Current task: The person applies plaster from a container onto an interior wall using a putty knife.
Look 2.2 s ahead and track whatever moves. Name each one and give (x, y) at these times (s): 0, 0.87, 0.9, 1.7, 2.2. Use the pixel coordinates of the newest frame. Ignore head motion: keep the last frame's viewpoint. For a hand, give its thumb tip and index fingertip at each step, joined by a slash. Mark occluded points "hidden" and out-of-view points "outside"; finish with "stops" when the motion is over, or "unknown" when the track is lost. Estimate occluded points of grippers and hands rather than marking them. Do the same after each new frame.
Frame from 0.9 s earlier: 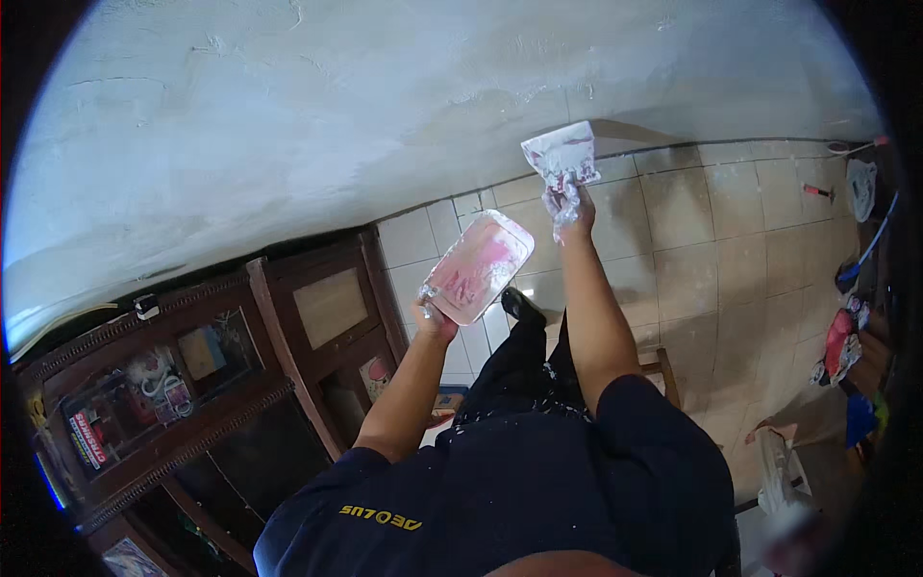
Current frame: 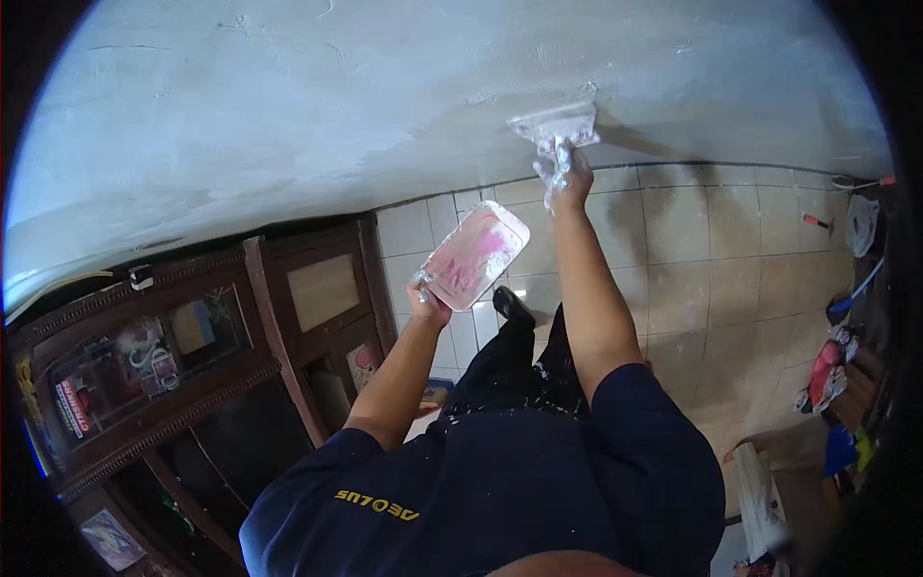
pink plastic plaster tray: (475, 255) (496, 272) (491, 273) (511, 286) (553, 249)
plaster-covered putty knife: (557, 131) (502, 317) (493, 314) (538, 313) (608, 241)
left hand: (426, 266)/(448, 250) (425, 263)/(439, 243) (423, 264)/(436, 244) (462, 302)/(462, 280) (516, 284)/(504, 263)
right hand: (563, 145)/(556, 144) (529, 306)/(523, 292) (527, 311)/(522, 297) (572, 317)/(575, 290) (630, 237)/(619, 215)

